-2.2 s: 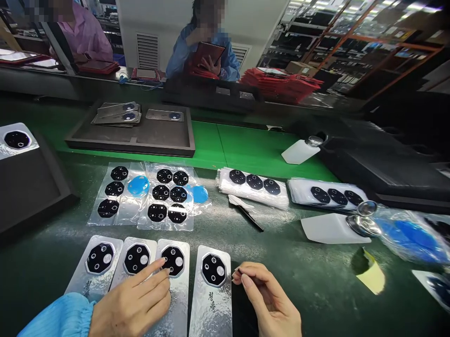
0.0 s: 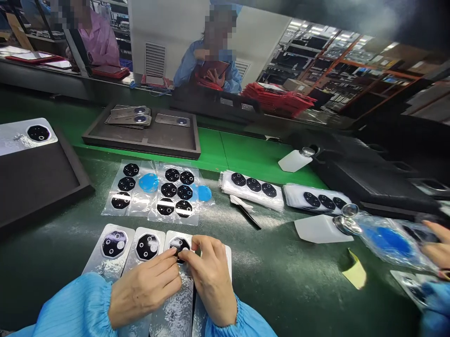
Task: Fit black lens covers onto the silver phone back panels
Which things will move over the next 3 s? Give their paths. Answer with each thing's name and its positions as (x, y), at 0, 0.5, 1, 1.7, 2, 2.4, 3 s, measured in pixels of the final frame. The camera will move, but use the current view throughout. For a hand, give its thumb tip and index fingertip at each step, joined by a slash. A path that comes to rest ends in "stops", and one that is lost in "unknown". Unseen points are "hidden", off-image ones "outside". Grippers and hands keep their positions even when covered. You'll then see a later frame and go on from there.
small black cleaning wad: (177, 255) (178, 253) (186, 250) (199, 247) (194, 248) (176, 246) (174, 247)
left hand: (177, 275)/(178, 280) (177, 277)/(179, 280) (176, 276)/(177, 282) (170, 265)/(175, 271) stops
right hand: (195, 250)/(181, 256) (193, 249)/(183, 256) (208, 241)/(204, 257) (203, 248)/(201, 249) (200, 248)/(195, 250) (188, 242)/(179, 246) (186, 239)/(178, 247)

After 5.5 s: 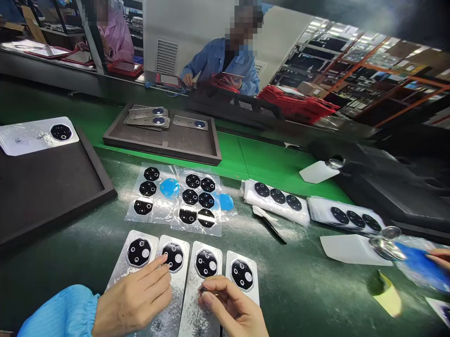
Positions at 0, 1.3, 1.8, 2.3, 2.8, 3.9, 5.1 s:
small black cleaning wad: (202, 291) (172, 262) (174, 262) (183, 254) (192, 246) (166, 252) (194, 238)
left hand: (167, 289)/(171, 291) (166, 290)/(171, 290) (166, 290)/(170, 290) (159, 277)/(165, 284) (160, 274)/(165, 279) (163, 276)/(165, 279) (163, 276)/(163, 284)
right hand: (207, 290)/(204, 288) (188, 259)/(174, 264) (188, 255)/(178, 262) (205, 249)/(201, 265) (196, 251)/(192, 241) (178, 251)/(168, 255) (195, 241)/(189, 247)

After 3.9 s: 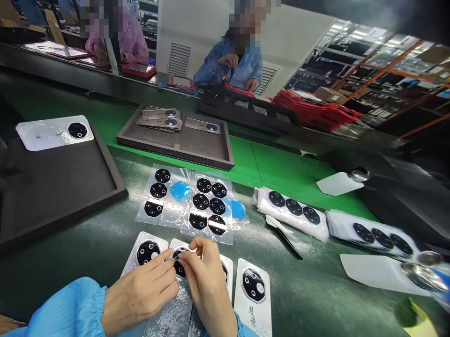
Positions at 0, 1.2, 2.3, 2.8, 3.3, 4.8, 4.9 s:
small black cleaning wad: (176, 256) (208, 245) hidden hidden (169, 288) (140, 262) (139, 261)
left hand: (173, 281)/(174, 284) (172, 281)/(172, 289) outside/(189, 330) (132, 291)/(139, 289) (133, 287)/(138, 290) stops
right hand: (189, 256)/(179, 260) (209, 248)/(202, 254) unknown

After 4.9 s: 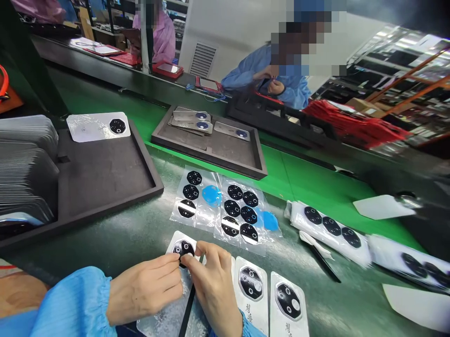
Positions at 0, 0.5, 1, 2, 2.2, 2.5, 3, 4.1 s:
small black cleaning wad: (181, 258) (181, 260) hidden hidden (229, 244) (227, 240) (232, 243) (186, 248)
left hand: (175, 283)/(177, 285) (176, 282)/(176, 285) (176, 283)/(178, 284) (176, 281)/(173, 289) (176, 281)/(172, 288) (177, 280)/(173, 286) (172, 269)/(171, 277) (174, 271)/(173, 275)
right hand: (199, 259)/(185, 260) (201, 259)/(185, 260) (200, 256)/(187, 259) (241, 246)/(231, 265) (234, 243)/(227, 251) (231, 245)/(230, 236) (231, 248)/(232, 243) (196, 245)/(188, 248)

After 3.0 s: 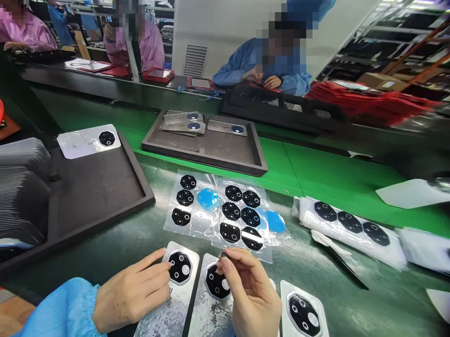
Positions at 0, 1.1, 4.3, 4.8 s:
silver phone back panel: (306, 319) (306, 319) (306, 319) (269, 320)
small black cleaning wad: (224, 255) (178, 262) (314, 260) (309, 245)
left hand: (164, 286)/(165, 294) (166, 288)/(167, 292) outside unknown
right hand: (224, 260)/(225, 254) (188, 258)/(180, 262) (340, 286)/(317, 258) (339, 305)/(353, 330)

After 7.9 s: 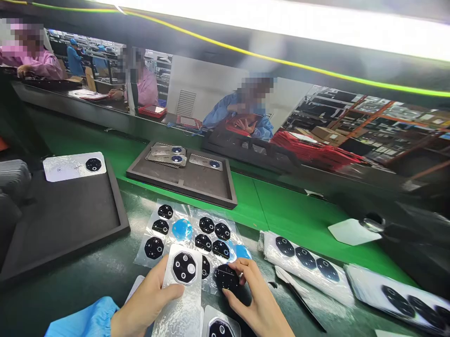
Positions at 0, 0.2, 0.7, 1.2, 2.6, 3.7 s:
silver phone back panel: (180, 294) (180, 295) (180, 296) (180, 296) (185, 312) (184, 315)
round black lens cover: (226, 278) (226, 279) (227, 279) (227, 279) (194, 286) (193, 285)
left hand: (186, 292)/(189, 251) (189, 287)/(189, 251) (188, 285)/(189, 252) (189, 286)/(188, 250) (190, 306)/(196, 264) (187, 307)/(193, 264)
right hand: (231, 286)/(228, 268) (232, 285)/(229, 269) (231, 285)/(228, 267) (231, 285)/(227, 269) (201, 301)/(195, 275) (200, 300)/(195, 274)

